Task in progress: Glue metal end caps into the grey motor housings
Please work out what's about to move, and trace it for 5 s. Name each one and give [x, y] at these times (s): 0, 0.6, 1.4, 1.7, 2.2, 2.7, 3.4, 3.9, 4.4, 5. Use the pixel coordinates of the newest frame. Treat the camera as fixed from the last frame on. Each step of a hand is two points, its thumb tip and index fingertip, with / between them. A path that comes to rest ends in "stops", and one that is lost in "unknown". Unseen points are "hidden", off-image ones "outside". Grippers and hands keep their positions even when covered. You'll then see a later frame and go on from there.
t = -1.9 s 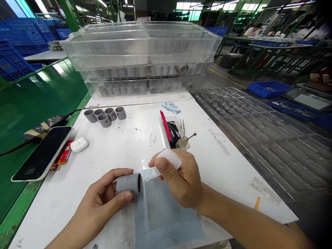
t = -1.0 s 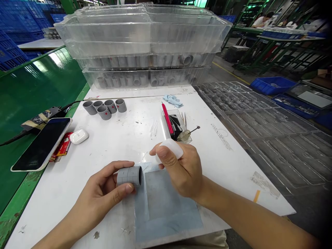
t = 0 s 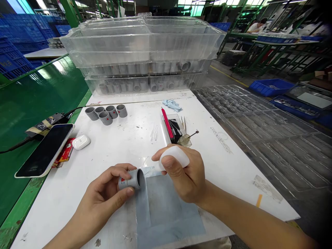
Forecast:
white glue squeeze bottle: [173, 158] [171, 157] [171, 157] [170, 157] [169, 156] [166, 160] [172, 156] [171, 158] [170, 158] [167, 159]
left hand: [132, 184]/[130, 179] [133, 186]/[131, 182] [134, 187]/[131, 183] [134, 187]/[131, 180] [135, 188]/[133, 172] [136, 188]/[136, 170] [139, 186]/[134, 170] [138, 188]/[133, 170] [136, 192]/[129, 194] [137, 193]/[130, 197]
right hand: [163, 156]/[160, 171] [160, 154]/[158, 170] [160, 154]/[156, 167] [160, 153]/[154, 164] [160, 153]/[154, 164] [158, 154]/[151, 168] [164, 154]/[158, 165] [162, 154]/[155, 167] [161, 153]/[154, 169] [160, 154]/[172, 177]

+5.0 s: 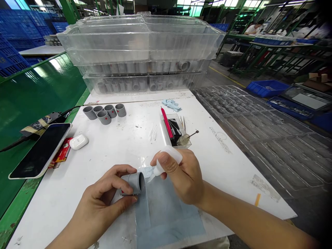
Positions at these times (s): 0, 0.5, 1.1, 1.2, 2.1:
white glue squeeze bottle: [168, 158] [169, 155] [172, 155] [172, 154] [177, 162]
left hand: [136, 194]/[130, 197] [135, 193]/[130, 195] [133, 192]/[129, 185] [132, 192]/[129, 184] [132, 192]/[124, 185]
right hand: [160, 154]/[173, 177] [160, 150]/[153, 164] [164, 150]/[156, 165] [164, 150]/[157, 165] [170, 158]/[159, 175]

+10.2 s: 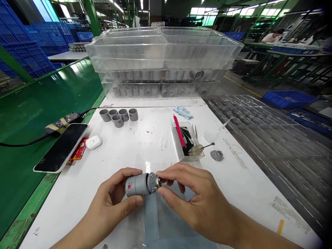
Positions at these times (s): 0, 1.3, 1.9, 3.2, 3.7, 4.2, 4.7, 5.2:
grey cylindrical motor housing: [137, 185] [139, 189] [151, 191] [161, 196] [161, 196] [162, 196] [164, 203] [168, 211]
thin metal rod with black knob: [206, 146] [206, 146] [206, 146] [230, 165] [170, 188] [231, 162] [202, 143] hidden
left hand: [144, 191]/[141, 173] [146, 197]/[145, 176] [156, 196]/[153, 165] [163, 205]/[158, 172] [164, 206]/[159, 173] [163, 206]/[159, 173] [163, 210]/[163, 181] [164, 216]/[172, 190]
right hand: [163, 189]/[155, 176] [159, 191]/[153, 181] [169, 227]/[156, 202] [231, 163]/[233, 163] [173, 189]/[170, 192] [224, 165]/[228, 167] [205, 143]/[206, 148] unknown

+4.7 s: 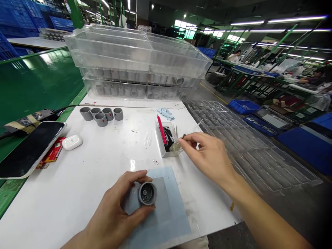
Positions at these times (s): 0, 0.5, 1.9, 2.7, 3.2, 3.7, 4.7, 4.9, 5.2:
grey cylindrical motor housing: [147, 194] [150, 200] [151, 202] hidden hidden hidden hidden hidden hidden
white glue squeeze bottle: [190, 131] [190, 131] [190, 131] [194, 130] [208, 122] [221, 118] [234, 148] [201, 161] [174, 164]
thin metal rod with black knob: [181, 140] hidden [194, 137] hidden hidden hidden hidden [182, 139] [182, 139]
grey cylindrical motor housing: [101, 120] [101, 120] [101, 120] [101, 120] [101, 120] [101, 120] [123, 177] [125, 181] [127, 186]
left hand: [146, 201]/[147, 174] [147, 206]/[154, 181] [147, 206]/[153, 182] unknown

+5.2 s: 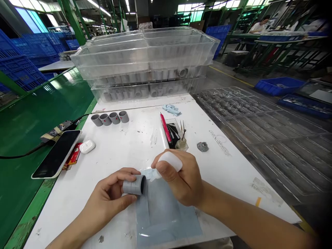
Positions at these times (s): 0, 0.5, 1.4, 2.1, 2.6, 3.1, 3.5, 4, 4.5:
white glue squeeze bottle: [168, 163] [165, 165] [166, 165] [166, 160] [175, 160] [167, 162] [166, 161] [164, 165] [172, 157]
left hand: [136, 194]/[134, 181] [137, 196]/[135, 181] [136, 196]/[134, 180] [136, 195]/[135, 178] [132, 185]/[135, 171] [135, 189]/[129, 194] [135, 192]/[129, 196] [135, 191]/[129, 195] [138, 189]/[135, 170]
right hand: [157, 161]/[154, 171] [154, 163]/[151, 172] [156, 164]/[156, 177] [156, 158]/[159, 174] [170, 158]/[160, 169] [158, 160]/[155, 171] [156, 160]/[154, 169] [153, 162]/[155, 176] [167, 153]/[158, 165]

